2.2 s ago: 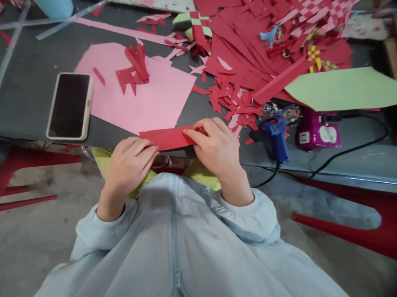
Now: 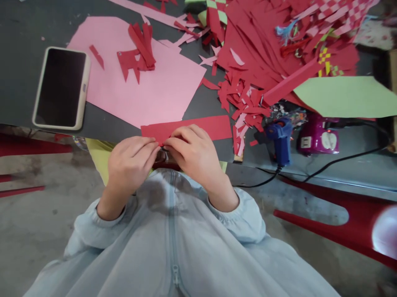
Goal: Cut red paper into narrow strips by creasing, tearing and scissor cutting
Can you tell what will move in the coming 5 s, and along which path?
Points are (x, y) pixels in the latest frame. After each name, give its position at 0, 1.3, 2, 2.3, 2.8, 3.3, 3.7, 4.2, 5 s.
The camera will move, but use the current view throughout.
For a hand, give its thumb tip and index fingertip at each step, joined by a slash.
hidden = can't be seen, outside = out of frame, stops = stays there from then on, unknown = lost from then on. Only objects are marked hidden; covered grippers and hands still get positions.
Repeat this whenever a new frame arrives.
left hand: (156, 149)/(158, 147) (163, 165)/(165, 143) (159, 165)/(162, 143) (157, 164)/(164, 142) (159, 161)/(160, 140) (161, 159)/(164, 136) (168, 163)/(171, 144) (164, 167)/(162, 142) (167, 161)/(166, 138)
right hand: (170, 145)/(165, 147) (164, 134)/(166, 138) (163, 134)/(167, 138) (166, 135)/(172, 138) (184, 133)/(191, 140) (184, 133)/(190, 141) (180, 134)/(184, 139) (176, 134)/(179, 140) (179, 132)/(185, 140)

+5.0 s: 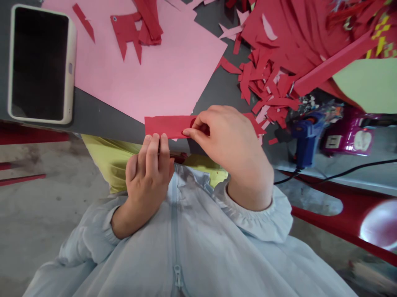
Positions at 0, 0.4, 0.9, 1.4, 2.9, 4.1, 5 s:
left hand: (172, 160)/(172, 135) (179, 159)/(183, 138) (175, 160)/(166, 129) (182, 162)/(180, 134) (191, 161)/(200, 138) (170, 158)/(154, 130) (198, 161)/(199, 133)
right hand: (188, 127)/(193, 136) (189, 127)/(194, 136) (203, 136)/(207, 136) (203, 136)/(201, 139) (204, 133)/(209, 141) (202, 134)/(208, 142) (218, 132)/(222, 141)

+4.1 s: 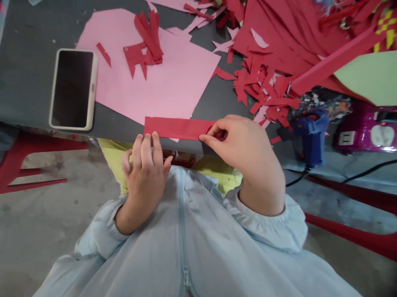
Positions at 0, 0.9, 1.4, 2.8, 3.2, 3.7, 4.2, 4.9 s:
left hand: (173, 157)/(159, 132) (200, 160)/(199, 134) (197, 158)/(199, 133) (201, 159)/(203, 133) (181, 155)/(166, 130) (179, 154)/(167, 131) (218, 157)/(208, 136) (222, 160)/(219, 137)
right hand: (203, 135)/(209, 143) (218, 132)/(223, 141) (217, 132)/(222, 139) (217, 131)/(222, 139) (215, 132)/(222, 140) (215, 133)/(222, 141) (216, 131)/(221, 138) (230, 131)/(232, 137)

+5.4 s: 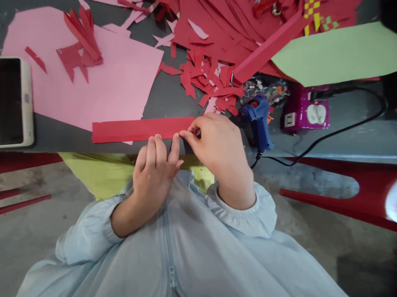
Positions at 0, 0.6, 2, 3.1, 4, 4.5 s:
left hand: (182, 162)/(177, 138) (184, 163)/(185, 136) (181, 158)/(193, 133) (174, 161)/(186, 139) (150, 166)/(132, 141) (119, 166)/(102, 144)
right hand: (186, 129)/(189, 135) (200, 153)/(189, 135) (200, 153)/(194, 138) (201, 156)/(192, 134) stops

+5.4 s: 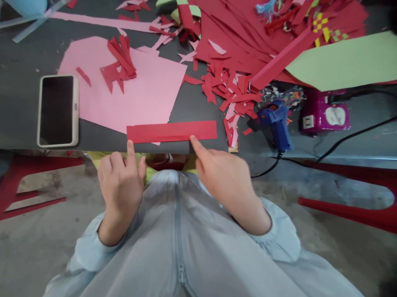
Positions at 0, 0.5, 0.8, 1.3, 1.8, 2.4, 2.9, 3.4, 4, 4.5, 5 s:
wide red paper strip: (172, 132) (173, 132) (173, 132) (172, 131) (171, 131) (171, 131) (171, 134) (170, 134) (153, 89) (158, 87) (166, 94)
left hand: (143, 159)/(130, 142) (139, 160)/(132, 143) (143, 161)/(131, 143) (141, 161)/(128, 141) (140, 158)/(127, 141) (133, 158)/(128, 143) (116, 161)/(123, 149) (128, 149)/(130, 149) (112, 41)/(106, 43) unknown
right hand: (203, 160)/(192, 139) (148, 163)/(137, 142) (160, 161)/(150, 141) (198, 162)/(182, 138) (217, 158)/(206, 138) (228, 153)/(213, 138) (230, 152)/(214, 137) (229, 149)/(214, 137) (165, 128)/(167, 122) (147, 72)/(167, 77) (156, 80)/(169, 81)

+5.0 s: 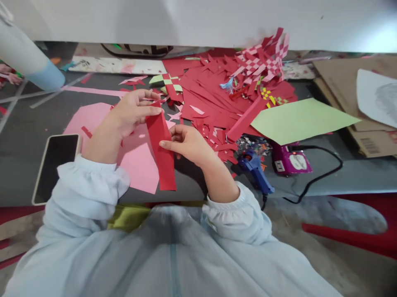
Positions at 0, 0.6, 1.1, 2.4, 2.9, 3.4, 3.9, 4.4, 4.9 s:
wide red paper strip: (163, 151) (172, 163) (169, 162) (173, 159) (173, 159) (170, 156) stops
left hand: (159, 112)/(159, 102) (176, 129)/(173, 119) (176, 134)/(171, 130) (181, 127)/(173, 128) (179, 125)/(174, 125) (179, 125)/(173, 124) (180, 124)/(175, 123) (179, 123)/(172, 123) (176, 120)/(174, 121)
right hand: (155, 144)/(166, 141) (175, 123)/(178, 130) (177, 126)/(178, 126) (176, 126)/(179, 125) (177, 125)/(181, 127) stops

